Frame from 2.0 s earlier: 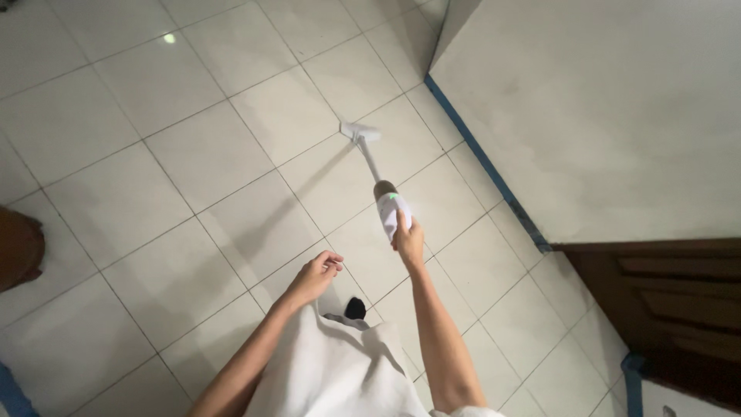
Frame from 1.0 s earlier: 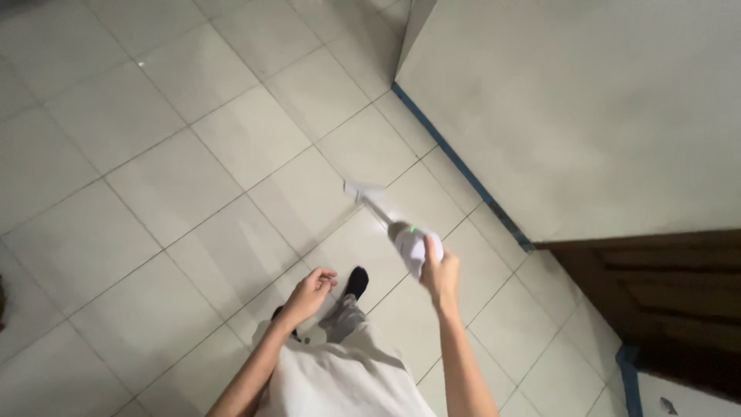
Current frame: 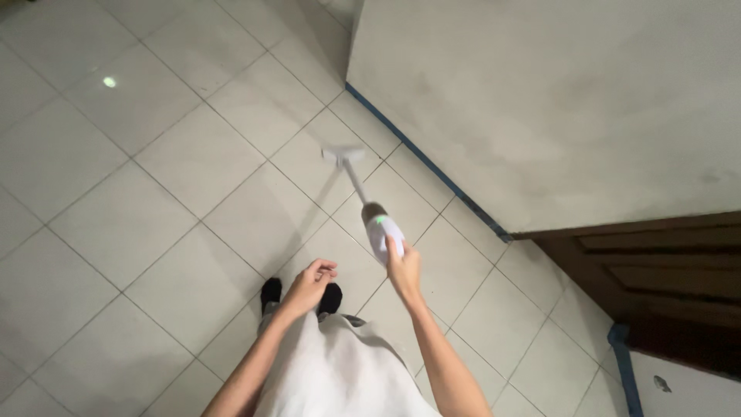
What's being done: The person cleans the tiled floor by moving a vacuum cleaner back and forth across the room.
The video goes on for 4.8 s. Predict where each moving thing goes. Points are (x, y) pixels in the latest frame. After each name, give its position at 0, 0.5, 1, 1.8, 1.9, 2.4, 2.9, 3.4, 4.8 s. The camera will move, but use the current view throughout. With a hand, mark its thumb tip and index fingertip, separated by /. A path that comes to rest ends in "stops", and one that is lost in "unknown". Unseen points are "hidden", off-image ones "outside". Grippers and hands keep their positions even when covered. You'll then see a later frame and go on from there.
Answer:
white stick vacuum cleaner: (372, 211) (375, 208) (361, 180) (372, 160) (369, 168) (367, 196) (355, 239) (385, 237) (454, 244)
left hand: (327, 273)/(333, 267) (309, 256)/(316, 252) (302, 229)/(311, 227) (285, 225)/(295, 223) (285, 228)/(294, 226) (301, 233)/(310, 232) (307, 240)/(317, 240) (313, 246)/(323, 246) (361, 275)/(369, 275)
right hand: (389, 237)/(385, 247) (392, 226)/(384, 240) (366, 203)/(359, 216) (376, 169)/(367, 178) (378, 175)/(374, 182) (370, 221)/(359, 230) (370, 267)/(355, 280) (402, 266)/(388, 277) (466, 270)/(449, 278)

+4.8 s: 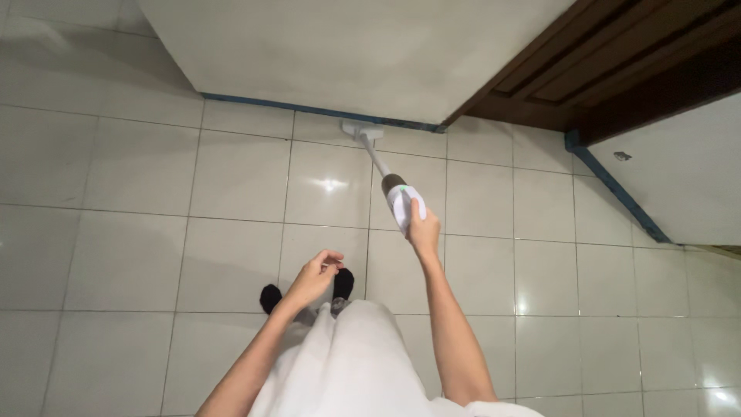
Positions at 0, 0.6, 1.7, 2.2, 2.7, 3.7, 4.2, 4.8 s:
white stick vacuum cleaner: (391, 182) (417, 195) (455, 209) (467, 202) (511, 258) (502, 297) (498, 358) (505, 343)
left hand: (334, 265)/(342, 258) (359, 255)/(365, 248) (383, 238)/(390, 233) (413, 244)/(419, 238) (444, 270)/(449, 264) (414, 335)/(418, 325) (415, 361)/(420, 350) (455, 374)/(458, 361)
right hand: (415, 197)/(408, 212) (440, 214)/(430, 231) (485, 229)/(472, 246) (483, 228)/(472, 239) (542, 283)/(531, 302) (528, 327)/(540, 312) (538, 389)/(545, 367) (533, 381)/(531, 358)

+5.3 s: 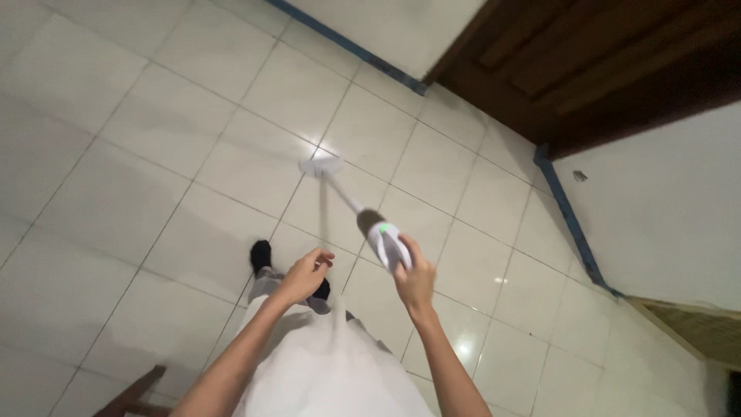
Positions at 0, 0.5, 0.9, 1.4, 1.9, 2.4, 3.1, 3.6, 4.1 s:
white stick vacuum cleaner: (368, 219) (361, 238) (325, 183) (320, 216) (296, 169) (340, 193) (359, 208) (302, 193) (339, 246)
left hand: (324, 265)/(330, 257) (314, 264)/(321, 256) (296, 252)/(303, 245) (285, 243)/(291, 237) (273, 245)/(279, 238) (309, 239)/(311, 231) (343, 249)/(343, 242) (330, 275)/(330, 267) (319, 297)/(317, 289)
right hand: (403, 258)/(400, 233) (400, 269)/(395, 243) (351, 216)/(350, 192) (370, 243)/(358, 215) (330, 201)/(324, 178) (390, 213)/(374, 188) (415, 218)/(395, 198) (337, 212)/(326, 192) (388, 246)/(369, 229)

